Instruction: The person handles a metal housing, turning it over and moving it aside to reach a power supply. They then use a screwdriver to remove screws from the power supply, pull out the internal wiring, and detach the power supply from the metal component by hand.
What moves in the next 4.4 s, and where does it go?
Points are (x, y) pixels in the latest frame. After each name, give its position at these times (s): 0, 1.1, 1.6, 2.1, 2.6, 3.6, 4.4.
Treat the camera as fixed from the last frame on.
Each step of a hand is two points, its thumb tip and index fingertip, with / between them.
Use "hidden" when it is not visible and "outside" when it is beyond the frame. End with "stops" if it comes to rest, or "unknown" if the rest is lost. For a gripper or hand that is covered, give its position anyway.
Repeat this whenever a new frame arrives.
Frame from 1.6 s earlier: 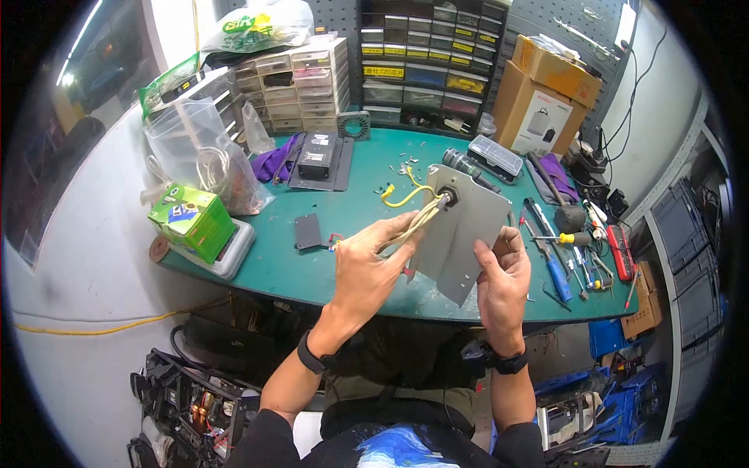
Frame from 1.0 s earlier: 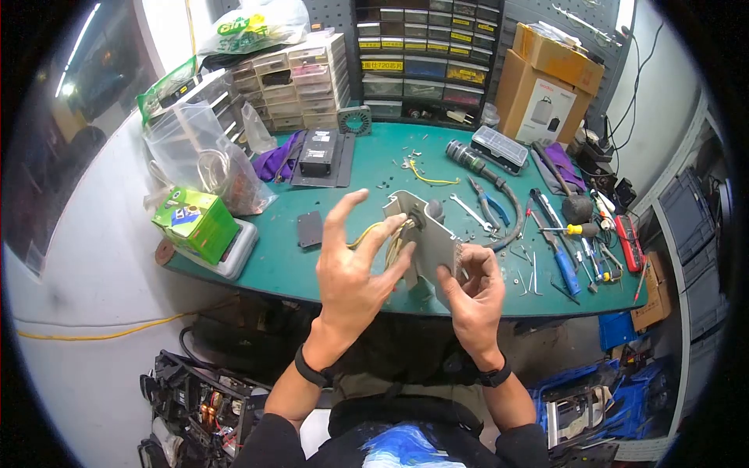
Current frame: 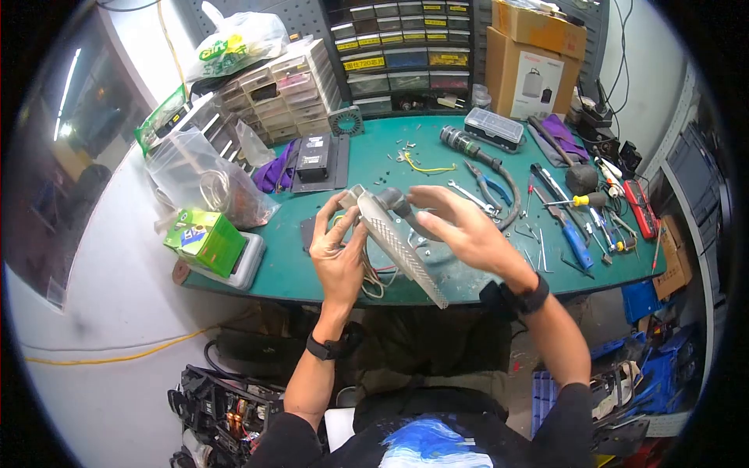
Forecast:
grey metal housing with attached cable and wires: (392, 243) (383, 240) (372, 244) (376, 242) (381, 227) (390, 234) (397, 229)
left hand: (366, 224)/(360, 205) (391, 250)/(355, 207) (374, 257)/(347, 214) (384, 255)/(348, 208) (383, 217)/(338, 191) (341, 202)/(381, 188) (362, 195)/(376, 190)
right hand: (426, 210)/(420, 185) (396, 211)/(390, 197) (384, 219)/(380, 196) (393, 181)/(387, 188) (364, 164)/(390, 193) (376, 170)/(389, 189) (384, 170)/(397, 183)

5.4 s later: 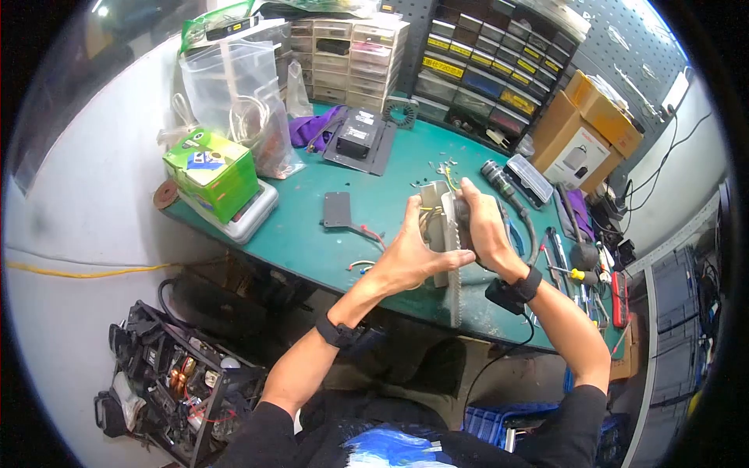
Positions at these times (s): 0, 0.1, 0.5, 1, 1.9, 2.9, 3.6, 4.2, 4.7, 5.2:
grey metal housing with attached cable and wires: (446, 243) (447, 243) (452, 247) (490, 247) (523, 263) (515, 267) (515, 268) (479, 243) (476, 236) (480, 231)
left hand: (472, 257)/(432, 191) (470, 261)/(435, 194) (485, 282)/(429, 210) (503, 294)/(455, 219) (517, 309)/(489, 230) (513, 301)/(486, 228) (516, 304)/(491, 230) (504, 273)/(447, 214) (499, 257)/(445, 208) (503, 256)/(447, 211)
right hand: (467, 179)/(456, 212) (478, 182)/(461, 220) (481, 196)/(458, 223) (485, 214)/(475, 210) (498, 262)/(503, 235) (485, 260)/(491, 235) (491, 254)/(494, 237) (479, 195)/(461, 206) (472, 191)/(455, 203) (482, 187)/(448, 200)

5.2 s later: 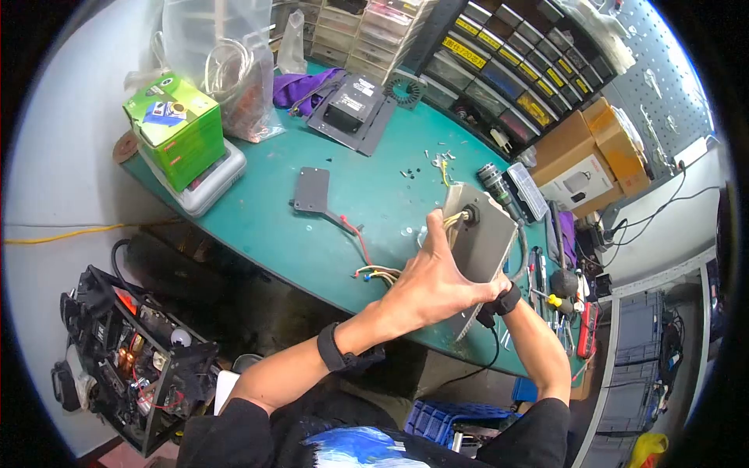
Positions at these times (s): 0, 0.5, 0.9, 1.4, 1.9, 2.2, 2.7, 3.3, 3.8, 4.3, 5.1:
grey metal housing with attached cable and wires: (477, 249) (479, 272) (479, 281) (475, 280) (476, 282) (480, 286) (479, 287) (479, 286) (486, 300) (488, 302) (488, 287)
left hand: (501, 288)/(444, 218) (484, 292)/(456, 215) (465, 262)/(466, 236) (440, 270)/(434, 233) (417, 250)/(423, 241) (422, 251)/(425, 237) (422, 272)/(420, 251) (426, 269)/(424, 249) (486, 288)/(501, 263) (491, 291)/(507, 263) (442, 288)/(457, 238)
right hand: (489, 199)/(446, 204) (499, 217)/(467, 217) (511, 227)/(477, 235) (512, 223)/(486, 250) (513, 221)/(493, 251) (517, 229)/(493, 255) (519, 237)/(493, 260) (509, 239)/(482, 230) (521, 252)/(487, 251) (523, 253)/(485, 249) (519, 239)/(490, 227)

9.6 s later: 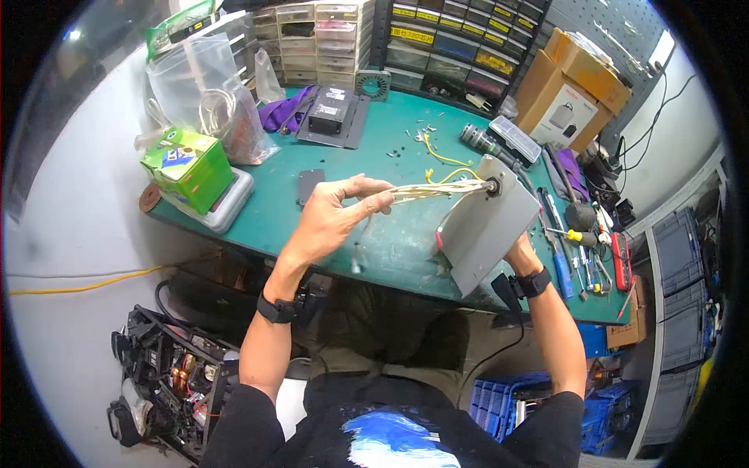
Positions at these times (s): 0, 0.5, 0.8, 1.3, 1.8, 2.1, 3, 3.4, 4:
grey metal housing with attached cable and wires: (487, 225) (491, 231) (486, 234) (492, 242) (484, 219) (445, 193) (470, 201) (467, 197) (457, 194)
left hand: (388, 201)/(391, 192) (392, 225)/(399, 213) (401, 238)/(403, 227) (406, 246)/(406, 234) (405, 252)/(408, 241) (402, 248)/(404, 235) (405, 255)/(409, 241) (405, 253)/(406, 239) (412, 262)/(405, 235)
right hand: (487, 196)/(486, 175) (509, 196)/(489, 173) (484, 205)/(485, 183) (507, 212)/(493, 194) (539, 237)/(513, 217) (456, 250)/(471, 226) (474, 259)/(473, 250) (475, 253)/(473, 244) (473, 249)/(471, 238)

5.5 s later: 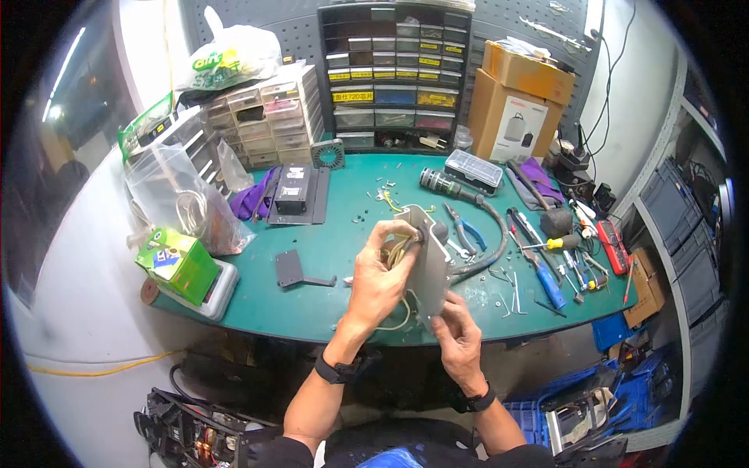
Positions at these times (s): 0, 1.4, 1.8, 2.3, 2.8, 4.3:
grey metal housing with attached cable and wires: (425, 262) (343, 294) stops
left hand: (418, 251)/(410, 233) (315, 309)/(314, 249) (314, 310)/(314, 249) (304, 307)/(310, 269) (304, 302)/(309, 265) (300, 293)/(308, 265)
right hand: (432, 322)/(436, 299) (367, 345)/(362, 330) (368, 345)/(363, 332) (375, 337)/(371, 323) (374, 334)/(370, 322) (414, 311)/(411, 304)

